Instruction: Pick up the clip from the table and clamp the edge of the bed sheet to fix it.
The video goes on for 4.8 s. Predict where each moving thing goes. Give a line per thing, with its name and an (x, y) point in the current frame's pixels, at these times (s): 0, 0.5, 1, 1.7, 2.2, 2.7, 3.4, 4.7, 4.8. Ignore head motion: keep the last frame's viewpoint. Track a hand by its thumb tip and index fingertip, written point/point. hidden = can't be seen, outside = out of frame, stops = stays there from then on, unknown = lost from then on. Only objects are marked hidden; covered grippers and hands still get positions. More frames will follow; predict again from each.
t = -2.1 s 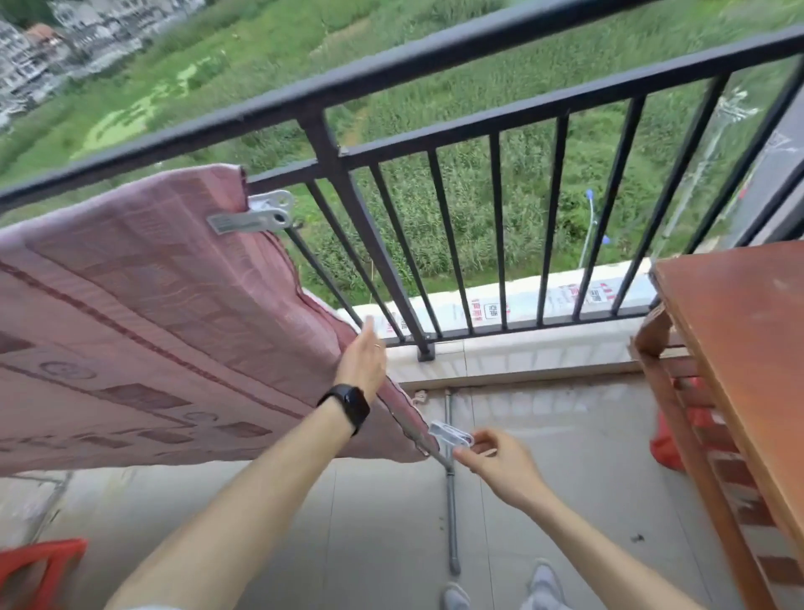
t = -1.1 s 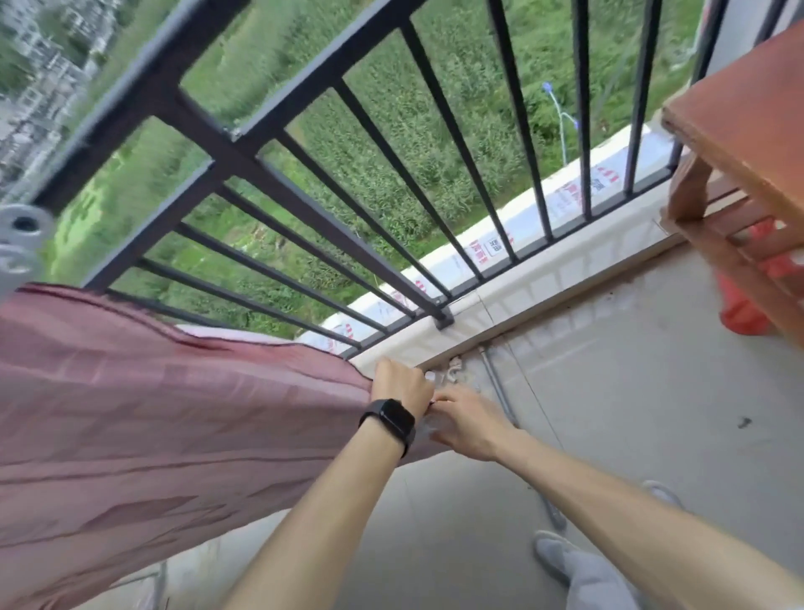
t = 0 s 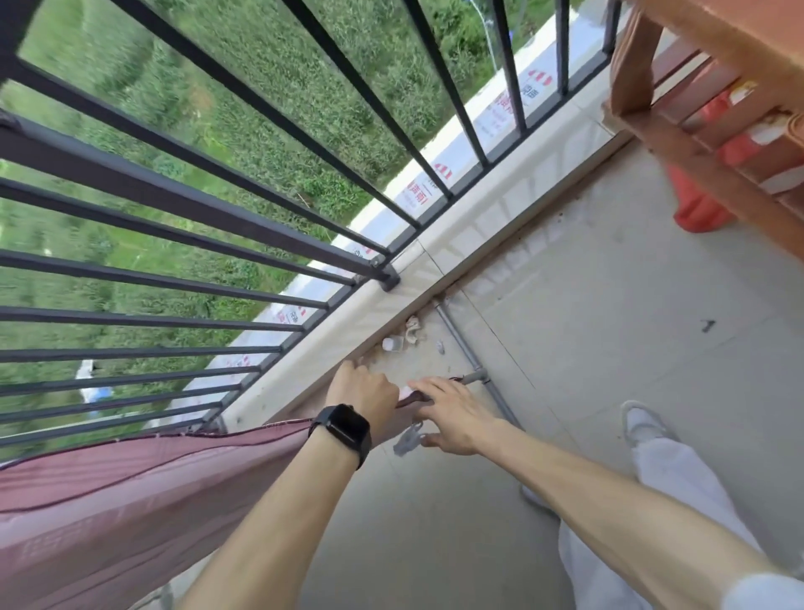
pink patterned bed sheet: (132, 509) (165, 499) (180, 496) (208, 483) (207, 480) (205, 483) (173, 492) hidden hidden
grey plastic clip: (408, 440) (424, 422) (439, 396) (442, 393) (432, 390) (438, 383) (450, 378) hidden hidden
left hand: (384, 388)/(373, 396) (420, 402)/(401, 396) (440, 400)/(392, 408) (434, 399)/(400, 401) (412, 394)/(403, 405) (424, 384)/(404, 390) (425, 391)/(432, 384) outside outside
right hand: (419, 438)/(412, 416) (433, 425)/(428, 405) (454, 392)/(452, 386) (453, 392)/(451, 383) (440, 391)/(443, 391) (452, 385)/(454, 384) (497, 393)/(481, 371) unknown

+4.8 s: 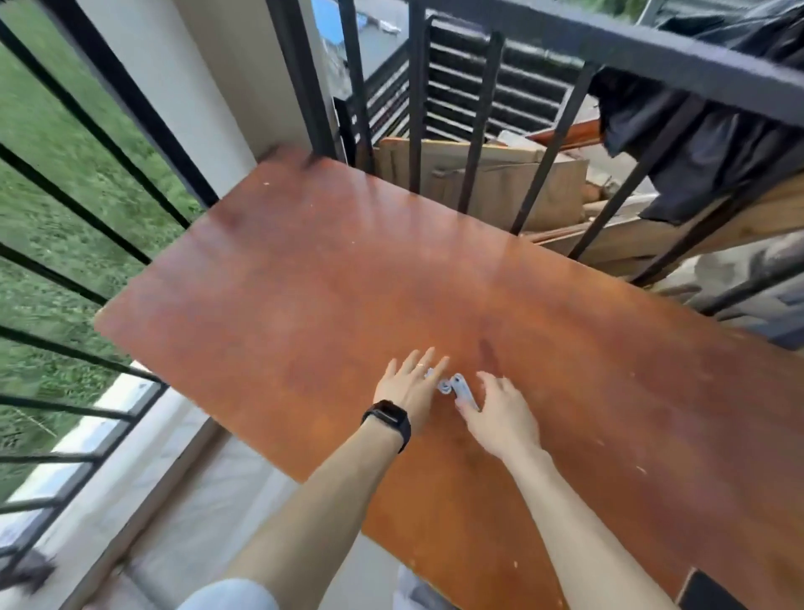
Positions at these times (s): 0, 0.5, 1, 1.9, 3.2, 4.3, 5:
grey plastic clip: (464, 391) (325, 486) outside hidden hidden hidden hidden
grey plastic clip: (440, 382) (241, 532) hidden hidden hidden hidden hidden
left hand: (416, 393)/(441, 352) (233, 537)/(228, 538) unknown
right hand: (460, 398)/(478, 377) (325, 492)/(337, 484) outside unknown

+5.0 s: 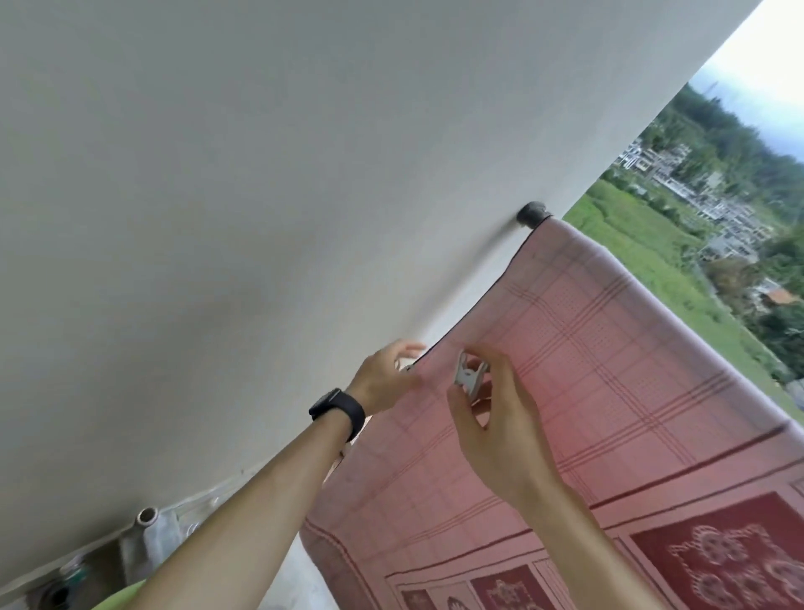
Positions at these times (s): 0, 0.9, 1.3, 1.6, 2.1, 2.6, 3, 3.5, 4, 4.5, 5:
pink patterned bed sheet: (603, 453) (557, 431) (547, 420) (544, 410) (537, 413) (543, 397) (548, 390) (535, 413) (535, 413) (535, 413) (440, 473)
grey plastic clip: (470, 376) (593, 180) (597, 187) (586, 196) (568, 198) (550, 189) (535, 206) (523, 220) (523, 220) (523, 220) hidden
grey plastic clip: (404, 366) (454, 314) (481, 286) (484, 285) (467, 300) (483, 248) (483, 247) (453, 276) (394, 371) (360, 401) hidden
left hand: (423, 379)/(429, 354) (537, 241)/(534, 244) (540, 237)/(542, 245) (541, 235)/(541, 241) (531, 255)/(534, 262) (530, 247)/(523, 248) (530, 240)/(525, 240) (473, 244)/(466, 263) (394, 374)/(391, 363) (341, 444)/(344, 423) (339, 462)/(341, 456)
right hand: (454, 391)/(463, 352) (566, 176)/(591, 159) (564, 175)/(599, 164) (569, 187)/(576, 169) (574, 185)/(587, 157) (543, 152)/(554, 129) (520, 180)/(516, 168) (496, 195)/(503, 146) (401, 375)/(398, 377) (368, 381)/(369, 386) (357, 403)/(346, 400)

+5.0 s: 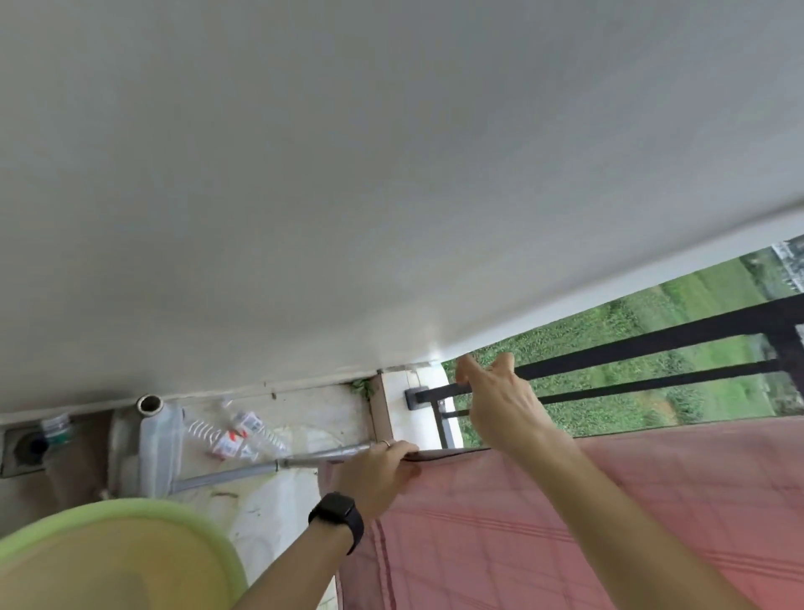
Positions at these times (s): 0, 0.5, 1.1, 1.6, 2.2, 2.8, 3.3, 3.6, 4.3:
pink patterned bed sheet: (565, 535) (528, 540) (565, 546) (531, 537) (508, 530) (489, 519) (476, 519) (478, 517) (476, 511)
grey plastic clip: hidden hidden hidden hidden hidden hidden hidden (405, 400) (396, 424)
left hand: (420, 456)/(418, 444) (388, 450)/(397, 450) (415, 476)/(429, 461) (416, 449)/(417, 440) (407, 444)/(419, 451) (402, 445)/(404, 439) (391, 440)/(391, 441) stops
right hand: (482, 389)/(464, 378) (444, 366)/(454, 396) (460, 408)/(468, 404) (438, 458)/(454, 451) (433, 430)/(435, 439) (412, 436)/(421, 429) (406, 404)/(396, 386) (387, 397)/(396, 416) (382, 396)/(393, 404)

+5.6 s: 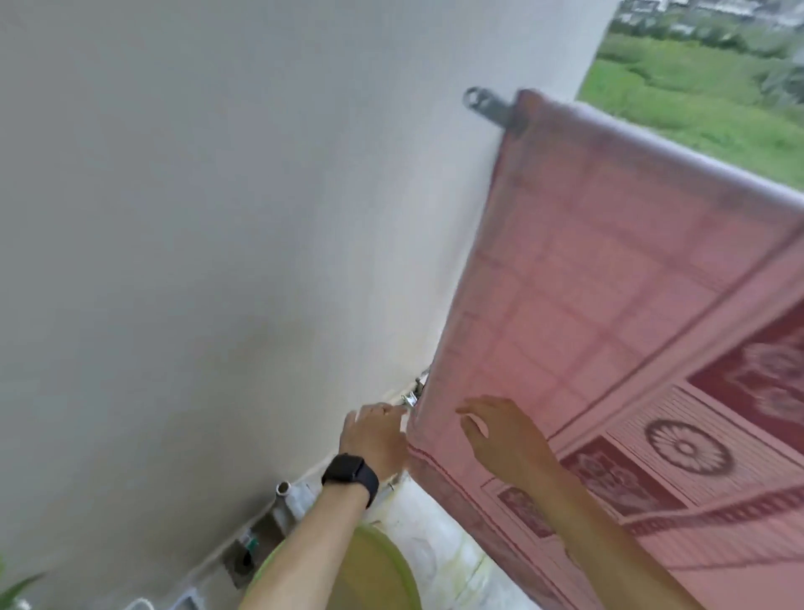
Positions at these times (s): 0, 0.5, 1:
left hand: (402, 428)/(406, 406) (559, 164)/(559, 78) (663, 171)/(660, 95)
right hand: (465, 417)/(456, 410) (785, 249)/(787, 198) outside

